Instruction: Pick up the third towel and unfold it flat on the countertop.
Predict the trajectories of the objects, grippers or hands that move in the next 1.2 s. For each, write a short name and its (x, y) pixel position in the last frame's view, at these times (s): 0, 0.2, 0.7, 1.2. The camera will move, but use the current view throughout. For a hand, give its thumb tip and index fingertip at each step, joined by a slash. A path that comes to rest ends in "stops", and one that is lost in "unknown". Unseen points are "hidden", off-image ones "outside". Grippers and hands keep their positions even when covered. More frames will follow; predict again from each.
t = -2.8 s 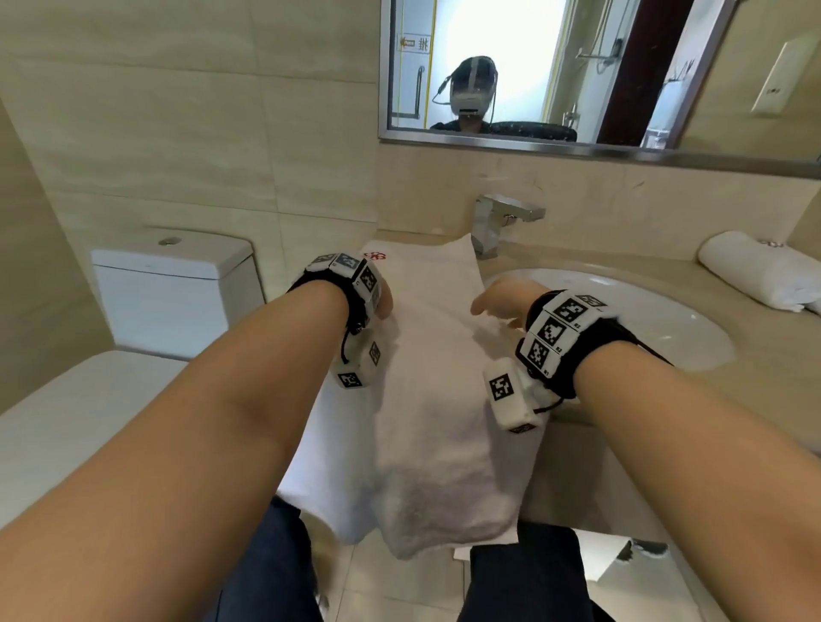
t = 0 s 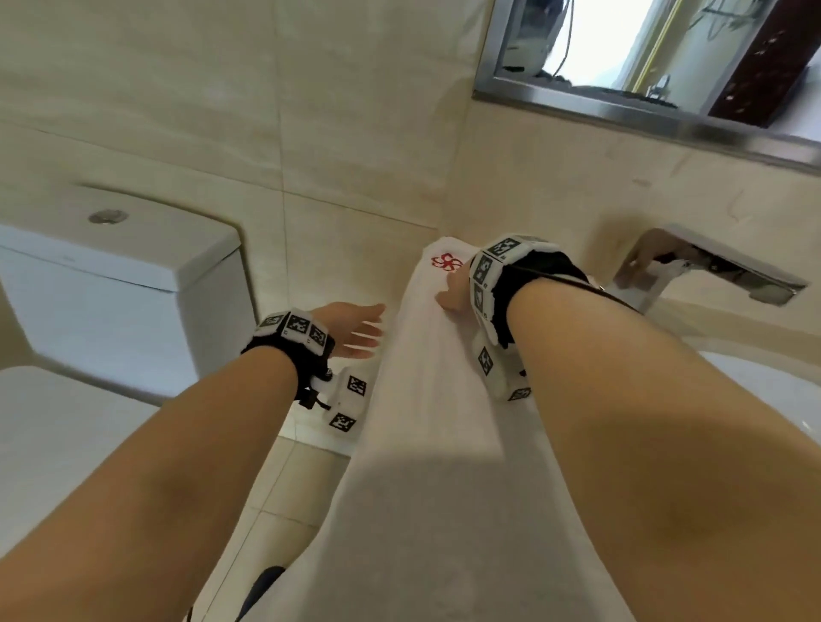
white towel with red logo: hidden hidden (451, 441) (411, 425)
left hand: (387, 311)/(383, 328) (402, 338)/(398, 357) (400, 358)/(389, 380) (318, 295)/(314, 300)

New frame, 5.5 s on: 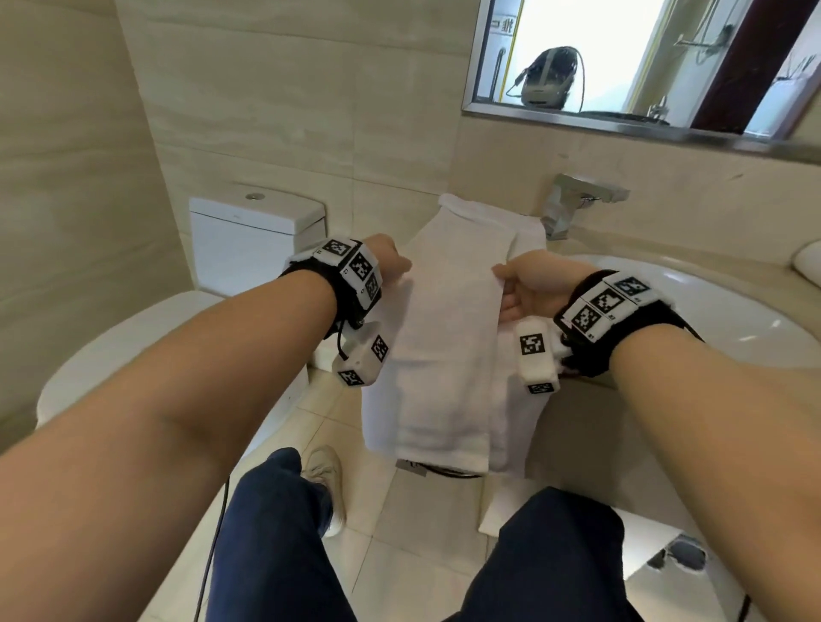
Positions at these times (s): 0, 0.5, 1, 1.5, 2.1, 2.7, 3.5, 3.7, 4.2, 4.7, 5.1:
white towel with red logo: (449, 331) (468, 333) (469, 333) (467, 334) (480, 331) (480, 336) (489, 339) (488, 339) (496, 336) (488, 338) (485, 325)
right hand: (496, 270)/(481, 287) (524, 279)/(507, 280) (508, 294)/(508, 305) (513, 301)/(513, 307) (546, 308)/(543, 318) (536, 294)/(542, 307) (560, 299)/(560, 307) (559, 299)/(558, 306) (570, 307)/(571, 314) (561, 285)/(572, 294) (547, 251)/(554, 253)

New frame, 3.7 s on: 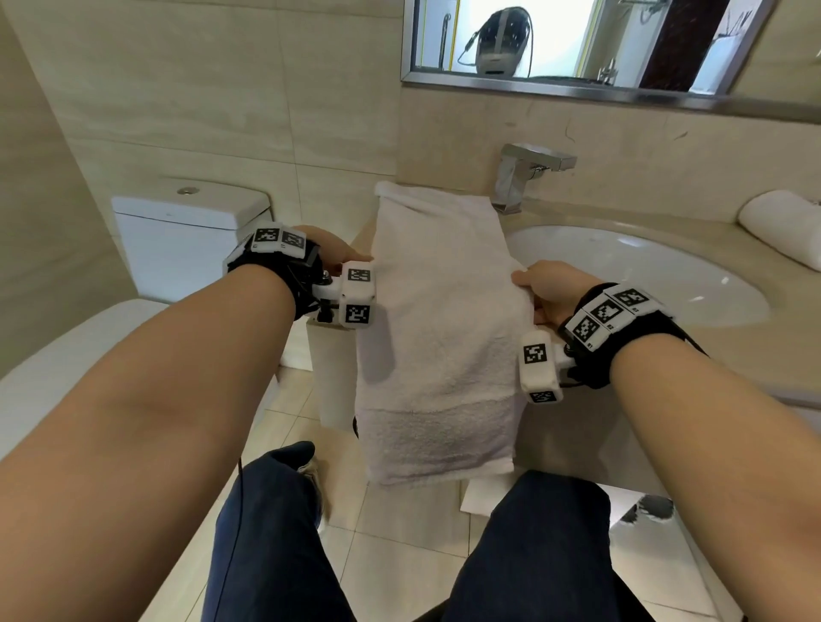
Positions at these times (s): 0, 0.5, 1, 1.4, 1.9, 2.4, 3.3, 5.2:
white towel with red logo: (441, 327) (448, 323) (440, 327) (439, 312) (439, 299) (442, 307) (439, 302) hidden
left hand: (376, 264)/(364, 282) (371, 253)/(362, 275) (381, 256)/(365, 268) (377, 241)/(367, 242) (380, 215)/(379, 214) (383, 210)/(384, 210) (394, 217)/(378, 217) unknown
right hand: (510, 278)/(509, 286) (521, 287)/(522, 294) (511, 264)/(523, 273) (496, 228)/(504, 230) (460, 226)/(472, 234) (495, 219)/(502, 231) (487, 238)/(501, 232) unknown

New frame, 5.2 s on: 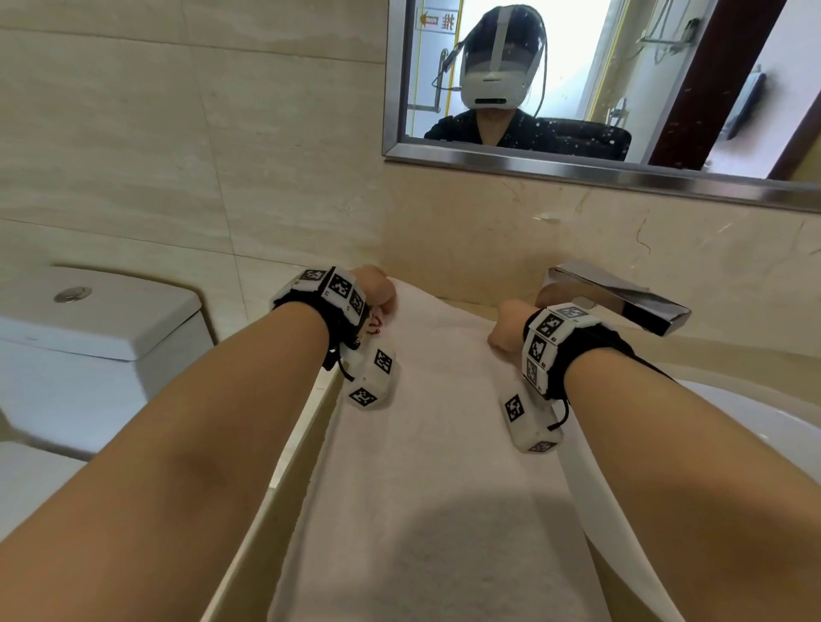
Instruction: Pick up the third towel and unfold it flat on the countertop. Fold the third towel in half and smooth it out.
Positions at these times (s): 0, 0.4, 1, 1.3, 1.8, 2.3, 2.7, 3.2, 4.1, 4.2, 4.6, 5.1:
white towel with red logo: hidden hidden (443, 553) outside (443, 585) (438, 457) (444, 441) (452, 531) (489, 525) (494, 546) (495, 569) outside

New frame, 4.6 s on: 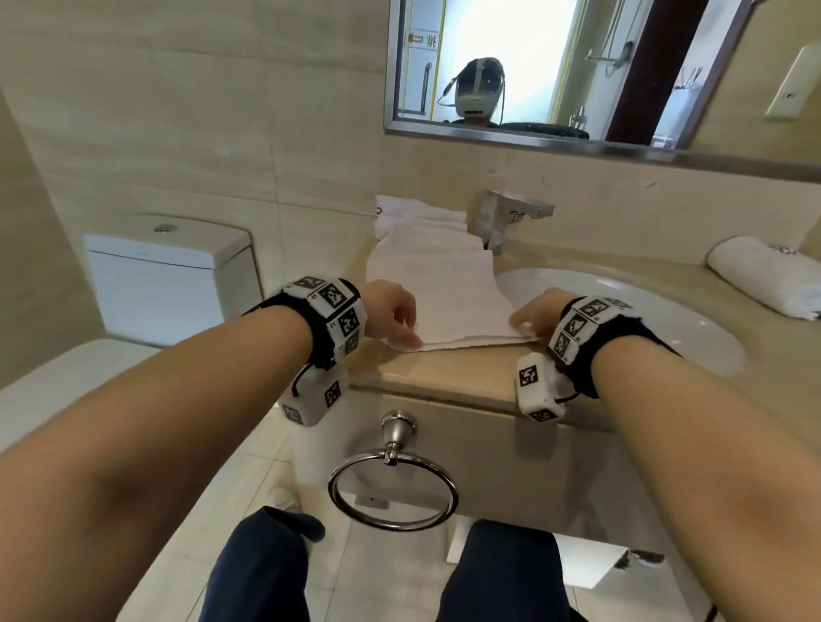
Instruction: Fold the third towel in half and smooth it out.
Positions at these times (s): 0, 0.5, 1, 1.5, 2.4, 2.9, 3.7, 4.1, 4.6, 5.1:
white towel with red logo: (436, 280) (437, 284) (429, 293) (418, 296) (420, 300) (419, 300) (419, 298) (417, 300) (416, 310) (417, 300)
left hand: (422, 342)/(409, 328) (390, 309)/(393, 312) (349, 330)/(343, 312) (328, 336)/(319, 331) (427, 374)/(422, 365) (382, 354)/(376, 349) (350, 339)/(367, 328) (360, 357)/(364, 363) (364, 383)/(369, 370) (361, 335)/(373, 343)
right hand: (513, 327)/(526, 321) (525, 316)/(529, 320) (508, 340)/(516, 343) (470, 369)/(487, 350) (455, 406)/(457, 369) (467, 375)/(473, 372) (482, 349)/(486, 339) (478, 347)/(486, 332) (464, 401)/(494, 396) (480, 355)/(484, 356)

